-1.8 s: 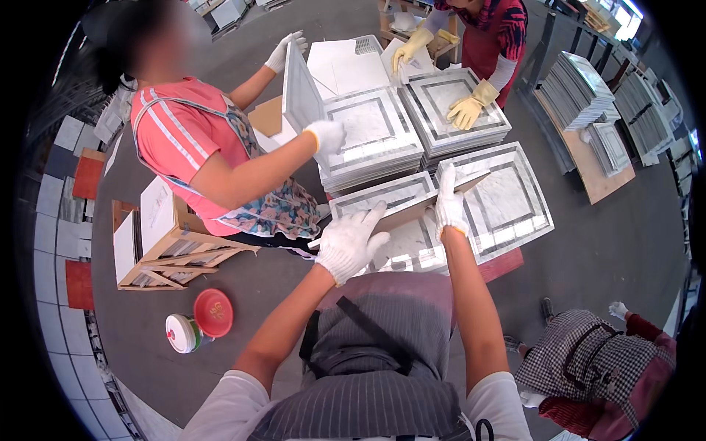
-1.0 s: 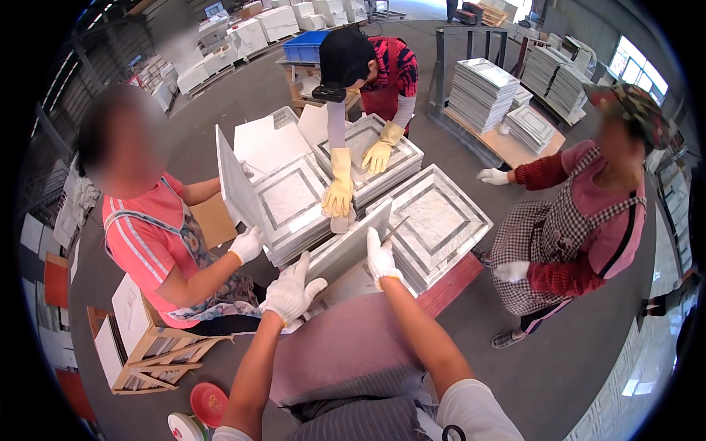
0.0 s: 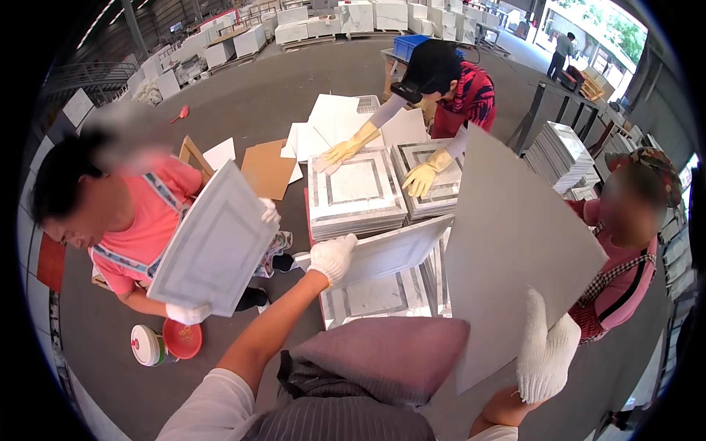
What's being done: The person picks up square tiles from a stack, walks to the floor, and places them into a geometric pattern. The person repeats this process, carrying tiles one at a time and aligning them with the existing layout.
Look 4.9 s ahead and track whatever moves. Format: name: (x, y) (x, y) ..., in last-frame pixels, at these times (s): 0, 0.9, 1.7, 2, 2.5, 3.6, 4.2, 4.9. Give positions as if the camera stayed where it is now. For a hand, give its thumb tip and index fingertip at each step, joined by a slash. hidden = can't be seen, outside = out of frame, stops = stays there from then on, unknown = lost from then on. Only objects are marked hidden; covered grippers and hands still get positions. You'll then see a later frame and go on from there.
white marble tile with grey square borders: (386, 250) (426, 274) (392, 320) (404, 312) (398, 299) (399, 310) (395, 316) (406, 337)
thin white separator sheet: (513, 254) (261, 172) (280, 155) stops
left hand: (351, 252)/(346, 246) (380, 290)/(379, 287) (360, 332)/(360, 323) (308, 300)/(297, 287) (325, 301)/(339, 304) (330, 314)/(337, 315) (335, 313)/(340, 311) (289, 345)/(292, 344)
right hand: (533, 299)/(533, 295) (324, 181)/(312, 189) (417, 303)/(425, 286) (430, 294)/(435, 284) (431, 279)/(435, 265) (497, 303)/(474, 308) (449, 308)/(454, 318) (487, 342)/(480, 349)

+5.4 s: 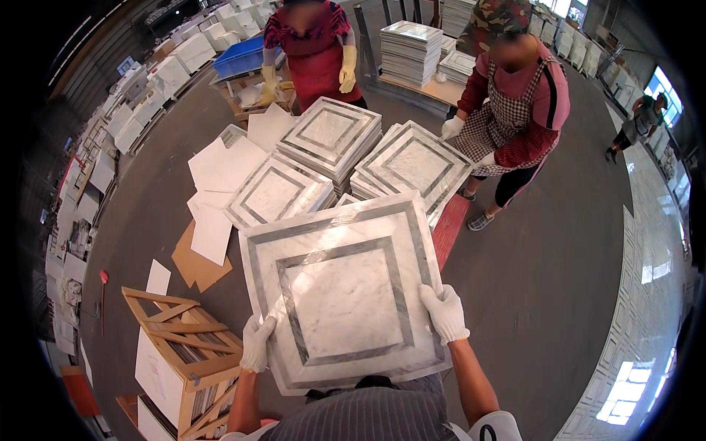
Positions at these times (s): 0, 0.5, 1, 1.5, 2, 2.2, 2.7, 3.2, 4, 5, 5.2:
white marble tile with grey square borders: (342, 300) (391, 358) outside outside (580, 438) (591, 423) (617, 415) hidden hidden hidden hidden
left hand: (271, 321)/(274, 315) (310, 348)/(309, 347) outside outside (583, 412)/(572, 402) (593, 395)/(582, 385) (626, 377)/(624, 368) unknown
right hand: (423, 288)/(431, 297) (469, 376)/(467, 382) outside outside outside outside unknown

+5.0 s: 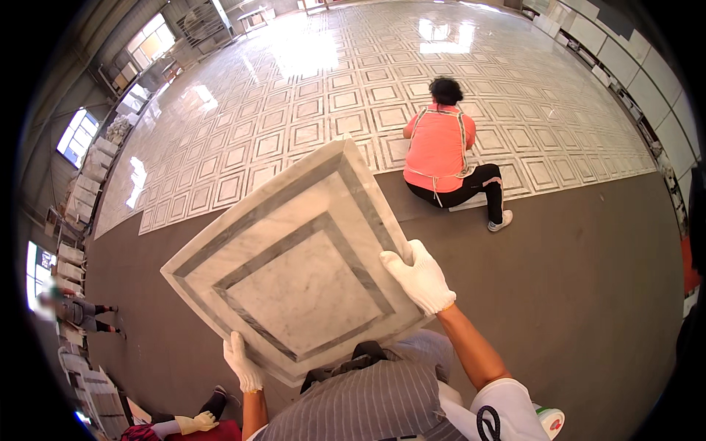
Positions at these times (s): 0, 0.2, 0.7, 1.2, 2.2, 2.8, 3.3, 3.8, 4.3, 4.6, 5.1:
white marble tile with grey square borders: (302, 284) (316, 280) (331, 256) (320, 197) (296, 159) (302, 154) (302, 153) (303, 155) (305, 147) (307, 147) (320, 134)
left hand: (235, 334)/(240, 335) (243, 336)/(248, 340) (251, 317)/(254, 318) (243, 248)/(248, 252) (231, 206)/(236, 210) (236, 199)/(240, 203) (235, 199)/(239, 204) (236, 200)/(240, 205) (238, 189)/(242, 193) (239, 188)/(243, 192) (251, 171)/(255, 177)
right hand: (385, 256)/(403, 261) (399, 244)/(414, 249) (414, 221)/(425, 230) (397, 168)/(409, 182) (355, 130)/(371, 144) (363, 126)/(378, 141) (363, 125)/(380, 140) (365, 126)/(380, 141) (367, 121)/(382, 138) (368, 122)/(383, 139) (381, 112)/(396, 129)

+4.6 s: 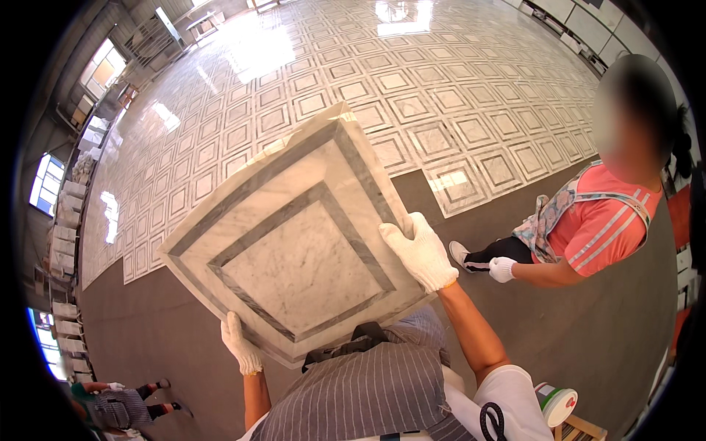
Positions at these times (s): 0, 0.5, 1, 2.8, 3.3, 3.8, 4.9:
white marble tile with grey square borders: (302, 259) (311, 241) (356, 189) (412, 207) stops
left hand: (232, 314)/(237, 312) (238, 291)/(244, 293) (290, 218)/(294, 227) (387, 200)/(387, 208) (389, 199)/(389, 206) (386, 201)/(387, 208) (392, 203)/(383, 204)
right hand: (384, 226)/(402, 234) (400, 205)/(416, 215) (451, 141)/(456, 155) (437, 182)/(441, 190) (438, 182)/(442, 190) (432, 169)/(439, 174) (445, 210)/(447, 223)

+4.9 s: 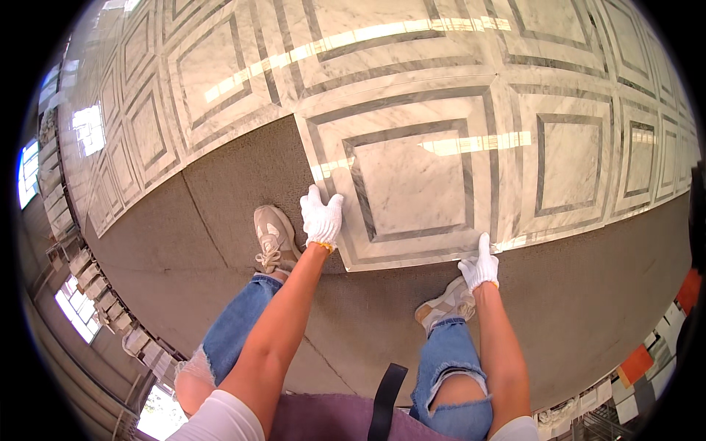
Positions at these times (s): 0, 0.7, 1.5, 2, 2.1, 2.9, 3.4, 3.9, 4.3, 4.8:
white marble tile with grey square borders: (408, 179) (404, 173) (395, 160) stops
left hand: (339, 195)/(316, 187) (332, 189)/(315, 182) (296, 284)/(282, 240) outside outside outside outside outside outside unknown
right hand: (487, 231)/(476, 249) (485, 228)/(472, 243) (495, 325)/(486, 315) outside outside outside outside outside unknown

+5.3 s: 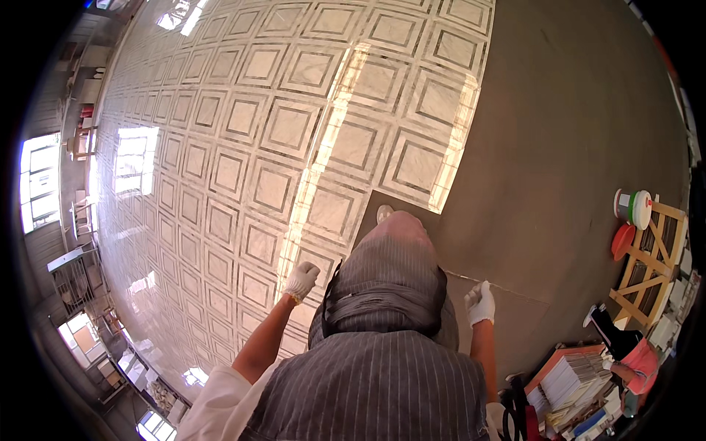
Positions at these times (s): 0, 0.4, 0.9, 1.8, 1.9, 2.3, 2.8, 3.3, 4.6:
left hand: (317, 269)/(317, 273) (303, 262)/(302, 266) (301, 273)/(300, 277) (296, 269)/(296, 272) (297, 264)/(297, 268) (301, 262)/(300, 266) (308, 256)/(307, 260) (330, 245)/(329, 249) (504, 254)/(496, 257)
right hand: (488, 282)/(481, 288) (491, 289)/(485, 297) (480, 281)/(474, 287) (481, 287)/(475, 293) (481, 289)/(474, 295) (480, 295)/(473, 300) (484, 298)/(478, 302) (502, 293)/(493, 294) (611, 216)/(608, 221)

